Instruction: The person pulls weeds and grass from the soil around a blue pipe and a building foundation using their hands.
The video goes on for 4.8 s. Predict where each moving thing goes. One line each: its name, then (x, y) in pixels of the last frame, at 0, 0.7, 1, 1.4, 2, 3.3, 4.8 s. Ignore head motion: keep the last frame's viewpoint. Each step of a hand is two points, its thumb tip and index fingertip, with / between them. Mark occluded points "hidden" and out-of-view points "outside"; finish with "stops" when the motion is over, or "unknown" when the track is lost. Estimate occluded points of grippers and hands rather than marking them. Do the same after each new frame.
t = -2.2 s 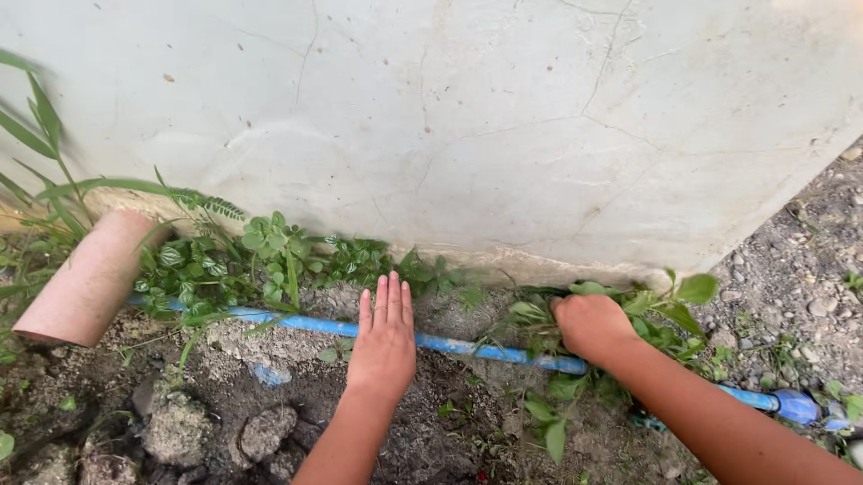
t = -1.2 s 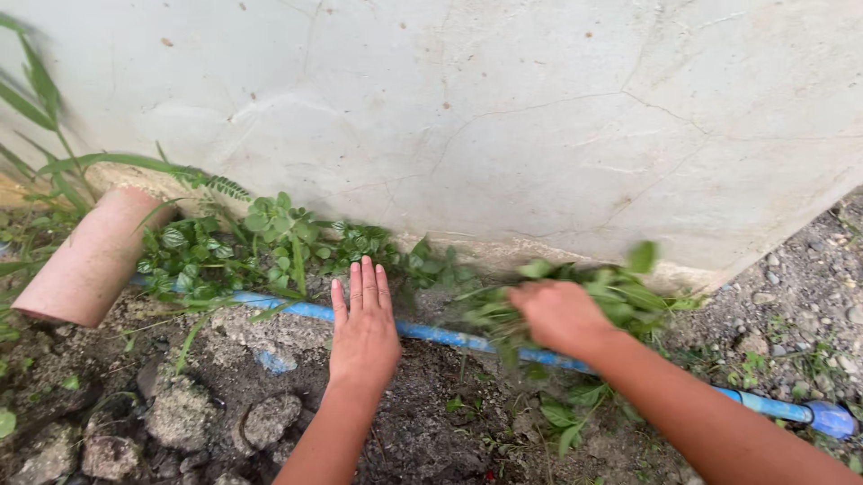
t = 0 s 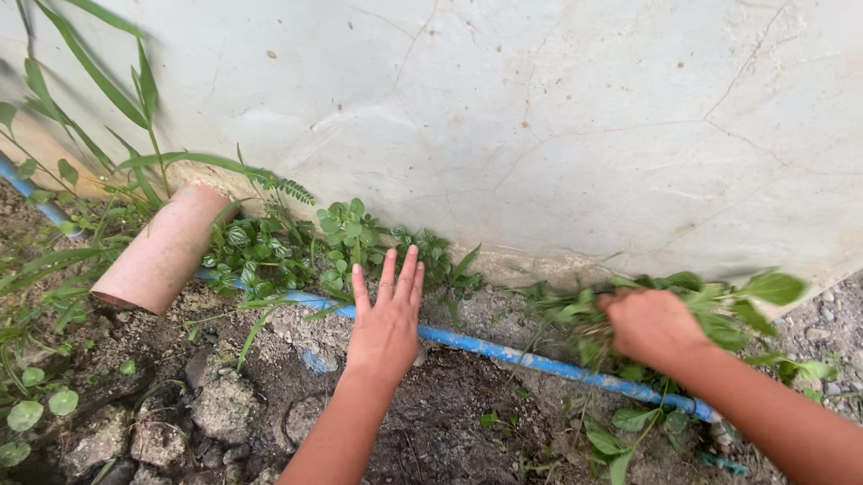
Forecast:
bunch of leafy green weeds: (663, 313) (502, 280) (536, 280) (414, 277) (412, 259) (405, 293) (332, 308)
left hand: (397, 316)/(417, 261) (362, 326)/(364, 272) (328, 330)/(329, 274) (304, 319)/(293, 261) (262, 335)/(245, 277) (261, 358)/(264, 291) (204, 367)/(173, 318)
right hand: (650, 330)/(618, 312) (454, 298)/(447, 290) (510, 301)/(511, 308) (383, 304)/(361, 302) (391, 279)/(379, 274) (391, 316)/(356, 323) (314, 315)/(288, 323)

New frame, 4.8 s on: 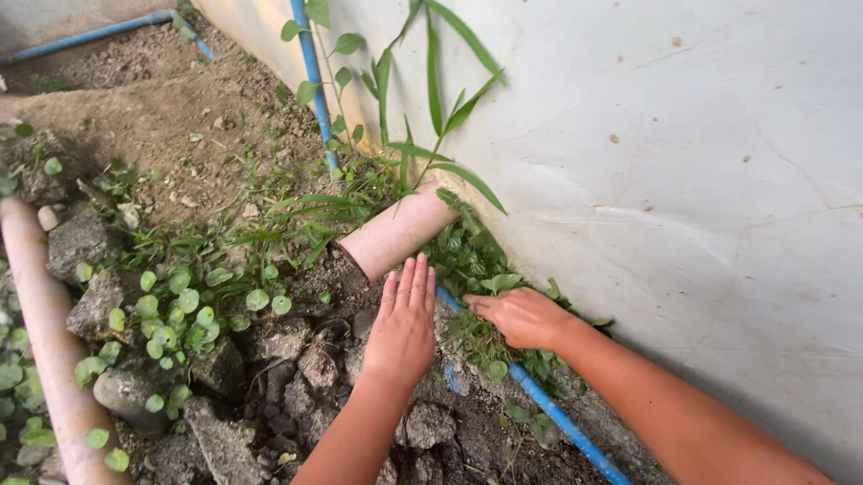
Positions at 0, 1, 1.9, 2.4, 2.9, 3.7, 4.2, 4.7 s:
bunch of leafy green weeds: (523, 321) (551, 315) (573, 345) (541, 303) (623, 379) (581, 323) (672, 401) (594, 322)
left hand: (423, 312)/(423, 264) (420, 297)/(419, 250) (418, 291)/(416, 243) (431, 289)/(430, 242) (425, 288)/(425, 241) (429, 283)/(428, 235) (440, 285)/(450, 237) (459, 288)/(468, 240)
right hand: (505, 317)/(481, 309) (530, 317)/(510, 304) (557, 343)/(550, 350) (506, 287)/(505, 276) (595, 376)/(591, 367) (541, 312)/(540, 306) (642, 389)/(623, 373) (545, 320)/(545, 313)

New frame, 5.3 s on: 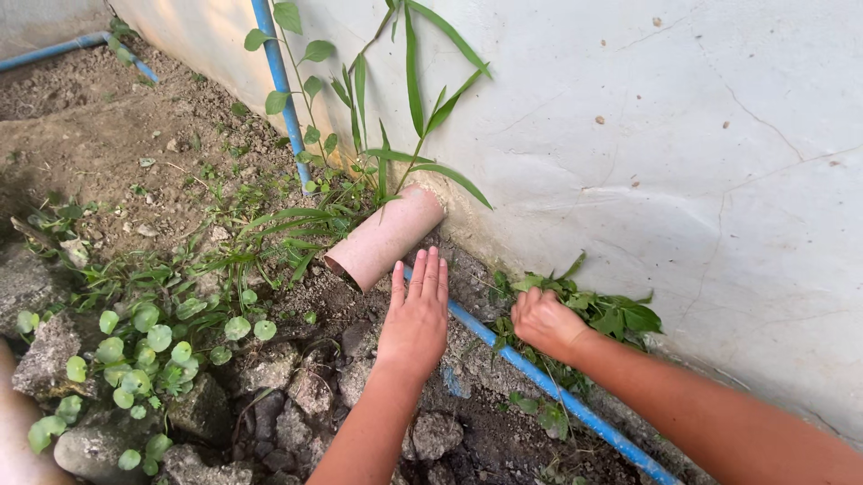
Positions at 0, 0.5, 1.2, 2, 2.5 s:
bunch of leafy green weeds: (577, 315) (567, 304) (583, 322) (600, 390) (591, 405)
left hand: (434, 305)/(439, 258) (457, 326)/(463, 277) (482, 324)/(488, 301) (522, 426)/(514, 294) (467, 410)/(481, 318)
right hand: (536, 312)/(545, 310) (513, 312)/(514, 298) (541, 333)/(547, 325) (548, 378)/(532, 357) (534, 400)/(517, 378)

